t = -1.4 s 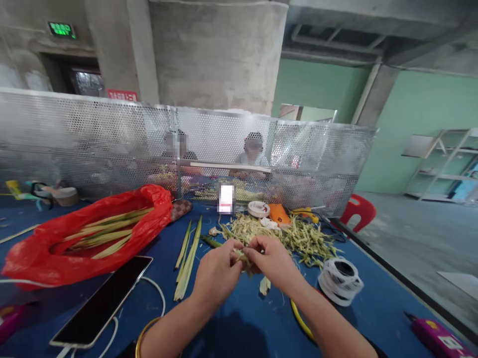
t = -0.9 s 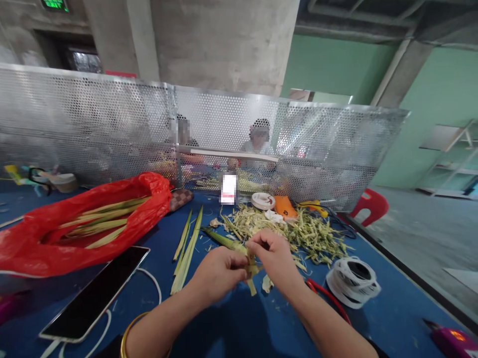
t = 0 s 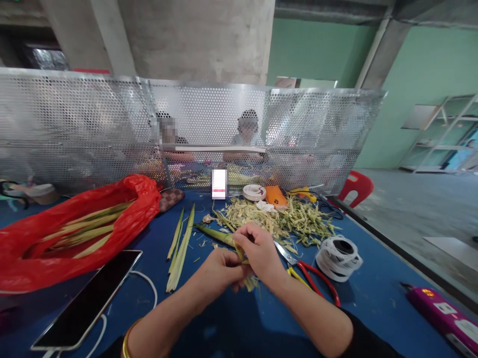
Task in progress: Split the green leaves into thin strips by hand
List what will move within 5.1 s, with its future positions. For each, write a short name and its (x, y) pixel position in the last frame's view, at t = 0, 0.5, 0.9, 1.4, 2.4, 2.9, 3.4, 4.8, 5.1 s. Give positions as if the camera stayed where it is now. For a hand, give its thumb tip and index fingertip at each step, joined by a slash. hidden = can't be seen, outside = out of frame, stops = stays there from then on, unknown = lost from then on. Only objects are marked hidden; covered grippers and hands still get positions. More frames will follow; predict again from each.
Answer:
pale green folded leaf piece: (244, 265) (238, 246) (239, 250) (222, 240) (221, 239) (223, 233) (220, 233) (222, 235) (222, 238)
left hand: (257, 268)/(248, 280) (245, 250)/(240, 264) (245, 251)/(239, 271) (227, 228)/(231, 240) (228, 232)/(231, 237) (227, 232)/(228, 234) (227, 231)/(234, 234) (232, 235)/(229, 236) (225, 228)/(228, 238)
right hand: (237, 234)/(237, 241) (241, 231)/(242, 240) (244, 229)/(246, 238) (245, 233)/(245, 240) (223, 250)/(231, 269) (223, 246)/(228, 267) (222, 247)/(225, 265) (244, 236)/(241, 245) (240, 233)/(241, 240)

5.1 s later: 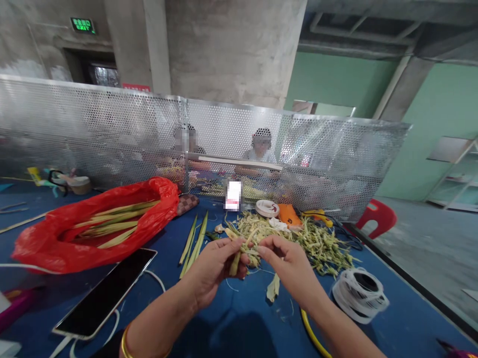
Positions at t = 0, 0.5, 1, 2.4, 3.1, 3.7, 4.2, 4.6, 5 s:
pale green folded leaf piece: (241, 249) (253, 259) (254, 263) (254, 268) (248, 259) (252, 262) (248, 262) (248, 273) (250, 256)
left hand: (246, 239)/(247, 249) (262, 260)/(254, 273) (264, 270)/(250, 290) (264, 267)/(259, 287) (257, 256)/(251, 274) (256, 258)/(256, 267) (259, 268)/(256, 273) (257, 287)/(266, 285) (255, 256)/(255, 255)
right hand: (259, 246)/(259, 254) (259, 246)/(262, 254) (255, 254)/(260, 266) (263, 243)/(267, 256) (258, 262)/(264, 272) (262, 250)/(264, 261) (258, 252)/(256, 249) (251, 262)/(252, 271) (274, 238)/(271, 247)

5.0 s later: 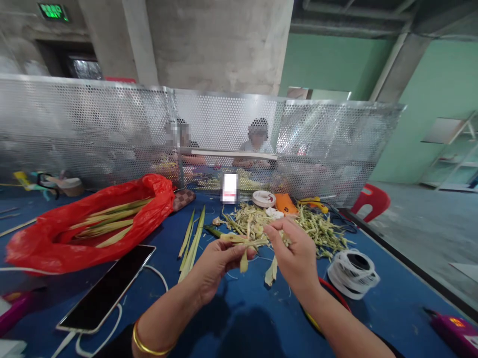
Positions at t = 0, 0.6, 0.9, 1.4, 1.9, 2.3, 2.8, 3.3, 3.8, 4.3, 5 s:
pale green folded leaf piece: (245, 246) (237, 243) (235, 239) (244, 243) (247, 246) (250, 249) (244, 247) (253, 273) (240, 255) (238, 251) (242, 241)
left hand: (250, 245)/(251, 244) (243, 245)/(237, 235) (238, 239)/(236, 231) (235, 234)/(246, 239) (253, 253)/(253, 254) (251, 250)/(249, 261) (246, 245)/(246, 247) (255, 269)/(259, 287) (247, 249)/(252, 256) (245, 250)/(248, 244) (241, 241)/(241, 232)
right hand: (268, 227)/(265, 235) (237, 258)/(240, 271) (239, 245)/(242, 262) (252, 237)/(254, 244) (249, 243)/(252, 251) (252, 236)/(253, 247) (252, 246)/(251, 246) (249, 252)/(250, 257) (250, 248)/(246, 252) (247, 249)/(243, 251) (243, 268)/(231, 263)

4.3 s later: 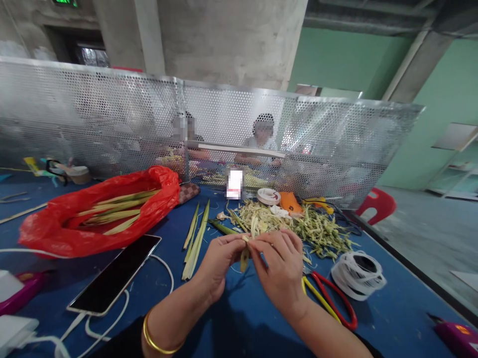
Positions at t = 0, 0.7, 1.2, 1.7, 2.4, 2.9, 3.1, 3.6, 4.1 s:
pale green folded leaf piece: (246, 245) (249, 236) (253, 241) (255, 241) (251, 243) (252, 237) (251, 237) (250, 240) (247, 237)
left hand: (252, 245)/(255, 238) (249, 235)/(248, 226) (253, 240)/(255, 234) (253, 240)/(254, 235) (251, 238)/(247, 236) (255, 240)/(250, 233) (253, 239)/(245, 236) (255, 240)/(249, 238) (253, 240)/(246, 235)
right hand: (254, 244)/(251, 245) (250, 262)/(238, 257) (259, 236)/(259, 243) (260, 235)/(260, 244) (261, 242)/(251, 242) (261, 237)/(260, 242) (259, 238)/(259, 244) (256, 239)/(257, 243) (255, 239)/(253, 243)

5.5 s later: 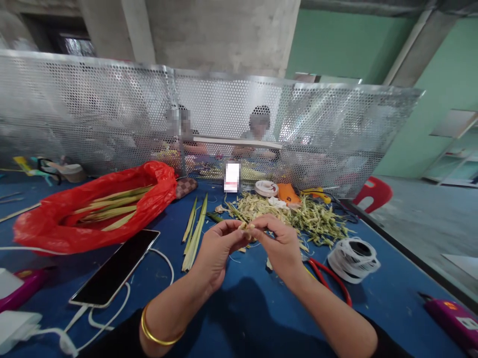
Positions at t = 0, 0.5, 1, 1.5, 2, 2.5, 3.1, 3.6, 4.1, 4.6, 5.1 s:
left hand: (251, 231)/(244, 228) (251, 231)/(245, 228) (251, 231)/(242, 228) (253, 235)/(245, 233) (253, 238)/(245, 234) (251, 239)/(246, 228) (253, 238)/(251, 229) (253, 236)/(244, 234) (253, 238)/(244, 237) (252, 240)/(243, 238) (247, 237)/(239, 232)

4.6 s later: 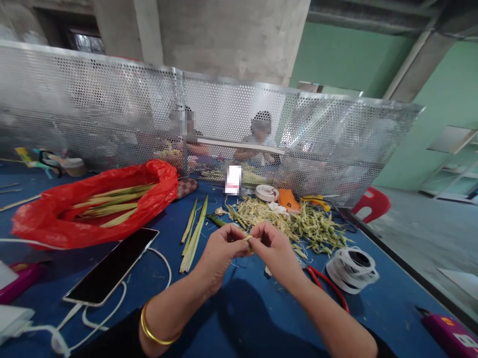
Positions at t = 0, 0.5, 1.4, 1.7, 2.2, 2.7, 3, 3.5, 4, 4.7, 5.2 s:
pale green folded leaf piece: (248, 240) (249, 237) (257, 254) (255, 249) (254, 251) (254, 264) (244, 235) (245, 238) (243, 239) (245, 231) (243, 231)
left hand: (253, 244)/(244, 241) (248, 240)/(240, 235) (258, 256)/(250, 252) (256, 251)/(255, 246) (261, 246)/(259, 246) (261, 256)/(260, 258) (245, 231)/(245, 231) (245, 231)/(245, 226) (242, 228)/(241, 224) (247, 228)/(243, 220) (247, 229)/(241, 217)
right hand: (249, 239)/(252, 239) (252, 239)/(250, 232) (252, 240)/(256, 245) (252, 234)/(254, 241) (252, 235)/(251, 240) (252, 236)/(252, 243) (247, 234)/(257, 240) (251, 236)/(252, 244) (246, 241)/(248, 246) stops

